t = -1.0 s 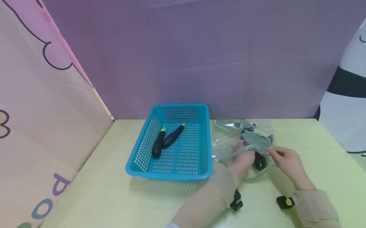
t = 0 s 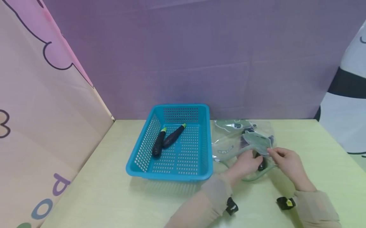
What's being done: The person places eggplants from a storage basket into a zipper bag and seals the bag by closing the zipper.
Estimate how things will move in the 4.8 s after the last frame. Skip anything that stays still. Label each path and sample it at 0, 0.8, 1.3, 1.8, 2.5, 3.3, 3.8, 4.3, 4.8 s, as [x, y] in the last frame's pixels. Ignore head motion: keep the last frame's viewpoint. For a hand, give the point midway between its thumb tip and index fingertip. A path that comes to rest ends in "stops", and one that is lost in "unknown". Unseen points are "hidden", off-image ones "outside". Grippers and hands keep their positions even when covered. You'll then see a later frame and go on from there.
left hand: [262, 152] [264, 160] [265, 162] [263, 160] [249, 145] [231, 130] [220, 125] [205, 125] [195, 122]

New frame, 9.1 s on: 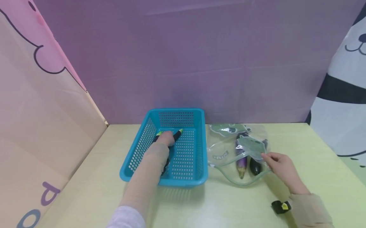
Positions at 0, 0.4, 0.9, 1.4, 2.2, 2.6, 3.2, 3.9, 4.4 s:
dark eggplant with green stem: [173, 139] [174, 139] [174, 139] [175, 139] [179, 139] [181, 136] [183, 133] [186, 129] [186, 127]
left hand: [175, 139] [175, 140] [175, 140] [176, 139] [181, 136] [183, 134] [186, 131] [188, 126] [188, 124]

